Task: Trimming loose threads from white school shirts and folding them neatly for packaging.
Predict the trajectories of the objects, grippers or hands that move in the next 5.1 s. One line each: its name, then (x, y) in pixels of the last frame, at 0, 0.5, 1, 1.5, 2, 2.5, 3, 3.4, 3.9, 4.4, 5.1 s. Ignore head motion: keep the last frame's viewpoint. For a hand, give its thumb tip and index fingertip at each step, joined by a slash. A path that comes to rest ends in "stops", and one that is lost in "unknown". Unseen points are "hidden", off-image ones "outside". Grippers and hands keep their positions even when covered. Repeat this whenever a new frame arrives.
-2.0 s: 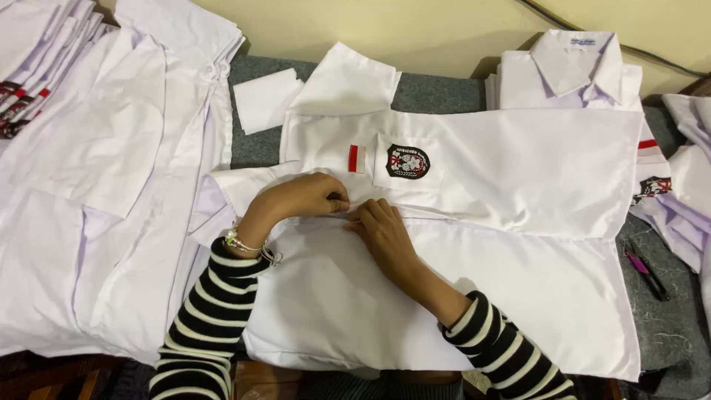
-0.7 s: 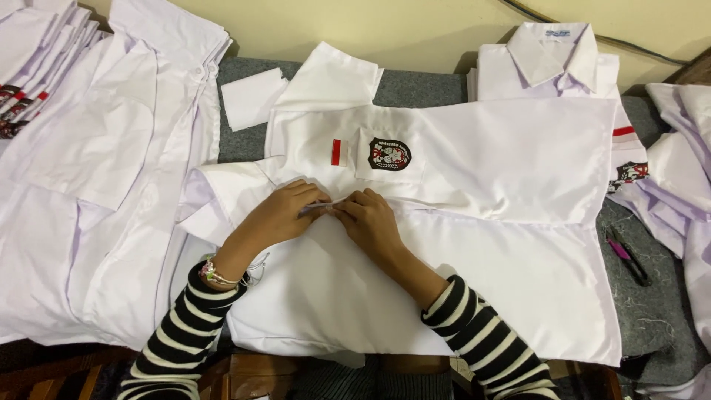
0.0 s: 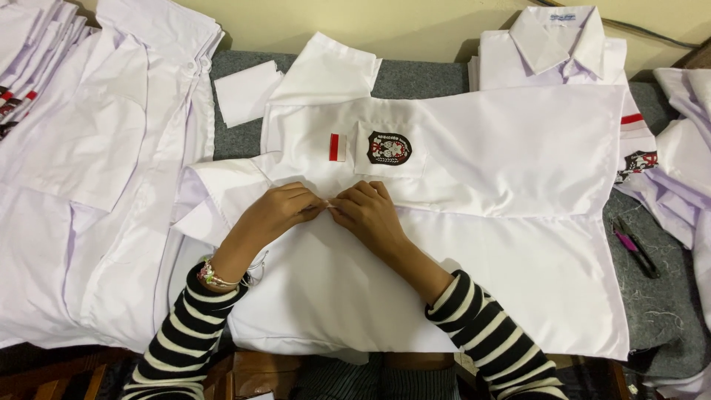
left hand: (323, 208)/(321, 206) (322, 207)/(313, 206) (319, 210)/(310, 211) (320, 210)/(310, 211) (305, 181)/(306, 180) (321, 202)/(321, 199) (322, 207)/(321, 204) (289, 172)/(291, 155) (273, 168)/(246, 148) (316, 129)/(310, 101) (336, 131)/(342, 105)
right hand: (331, 208)/(334, 203) (330, 210)/(335, 205) (330, 210)/(335, 207) (331, 208)/(337, 207) (329, 208)/(330, 208) (331, 205)/(333, 206) (334, 206)/(331, 206) (340, 215)/(335, 207) (367, 222)/(363, 192) (384, 210)/(377, 185) (439, 164)/(443, 154)

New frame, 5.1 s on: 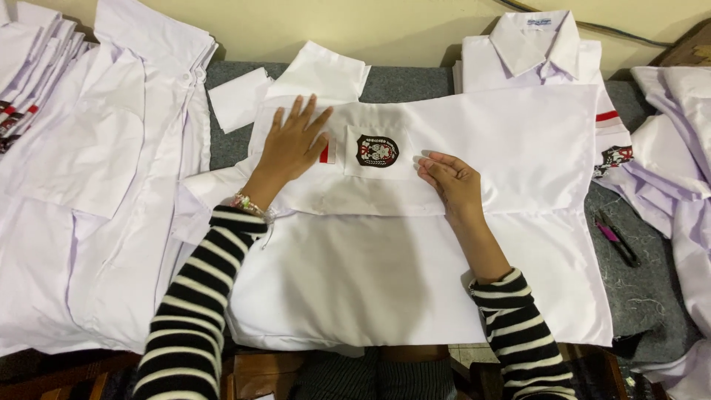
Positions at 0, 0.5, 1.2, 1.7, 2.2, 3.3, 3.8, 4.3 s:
left hand: (325, 135)/(331, 110) (326, 139)/(318, 108) (377, 198)/(383, 186) (378, 208)/(370, 199) (373, 206)/(371, 202) (378, 191)/(373, 199) (370, 199)/(373, 196) (370, 193)/(371, 191)
right hand: (425, 163)/(428, 154) (434, 96)/(424, 79) (395, 223)/(397, 198) (429, 196)/(430, 192) (424, 177)/(427, 179) (388, 212)/(391, 211) (375, 210)/(378, 205) (373, 213)/(373, 203)

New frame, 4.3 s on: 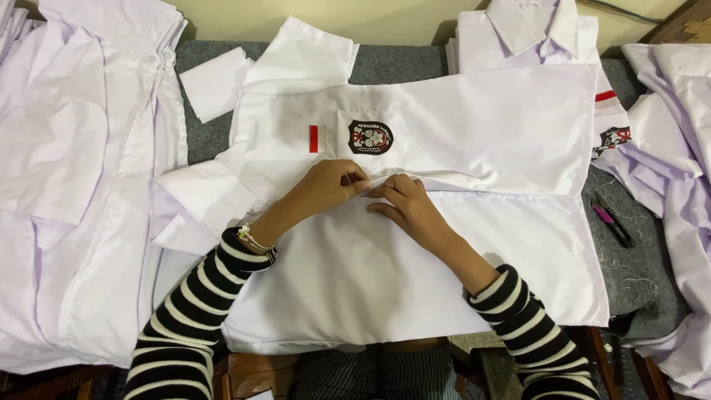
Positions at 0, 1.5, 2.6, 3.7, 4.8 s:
left hand: (366, 186)/(366, 182) (371, 197)/(367, 189) (363, 202)/(354, 200) (364, 198)/(354, 196) (364, 197)/(361, 191)

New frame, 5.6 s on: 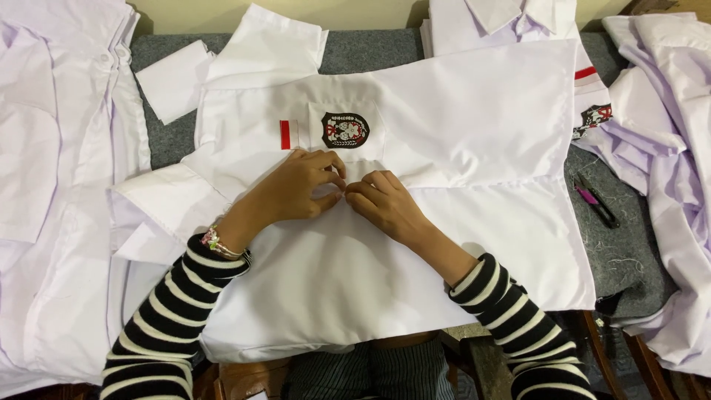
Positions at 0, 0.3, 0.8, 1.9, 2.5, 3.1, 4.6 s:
left hand: (342, 198)/(340, 191) (331, 174)/(336, 165) (321, 157)/(325, 127) (402, 193)/(395, 180) (397, 176)/(397, 179) (395, 175)/(392, 185) (394, 175)/(393, 175)
right hand: (348, 199)/(348, 197) (359, 205)/(358, 198) (388, 175)/(384, 150) (408, 185)/(406, 178) (414, 173)/(418, 172) (413, 171)/(418, 168) (400, 193)/(406, 186)

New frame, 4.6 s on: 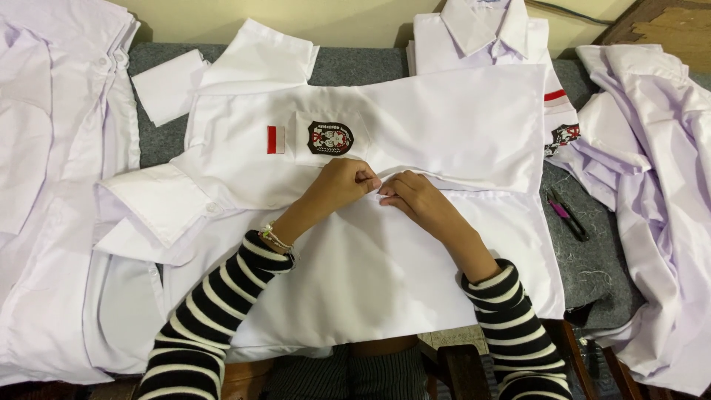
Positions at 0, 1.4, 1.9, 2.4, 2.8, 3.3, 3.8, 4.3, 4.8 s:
left hand: (375, 184)/(375, 183) (380, 186)/(378, 187) (377, 183)/(376, 187) (380, 195)/(379, 187) (376, 197)/(378, 189) (377, 197)/(378, 191) (374, 194)/(373, 196) stops

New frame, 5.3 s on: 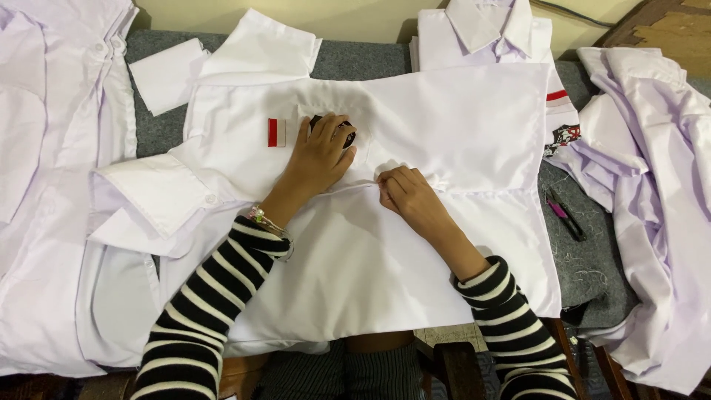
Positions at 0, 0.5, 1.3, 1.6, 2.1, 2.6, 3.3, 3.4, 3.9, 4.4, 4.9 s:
left hand: (353, 149)/(353, 131) (352, 151)/(359, 127) (355, 151)/(360, 130) (372, 170)/(370, 142) (382, 198)/(382, 161) (365, 165)/(375, 154) (231, 158)/(223, 132) (230, 159)/(223, 132) (405, 202)/(409, 193) (439, 192)/(439, 189) (436, 192)/(433, 197)
right hand: (380, 186)/(386, 189) (381, 186)/(388, 193) (481, 205)/(487, 190) (524, 177)/(539, 182) (514, 169)/(531, 189) (517, 167)/(530, 184) (521, 168)/(531, 190) (519, 169)/(531, 189) (452, 198)/(452, 195) stops

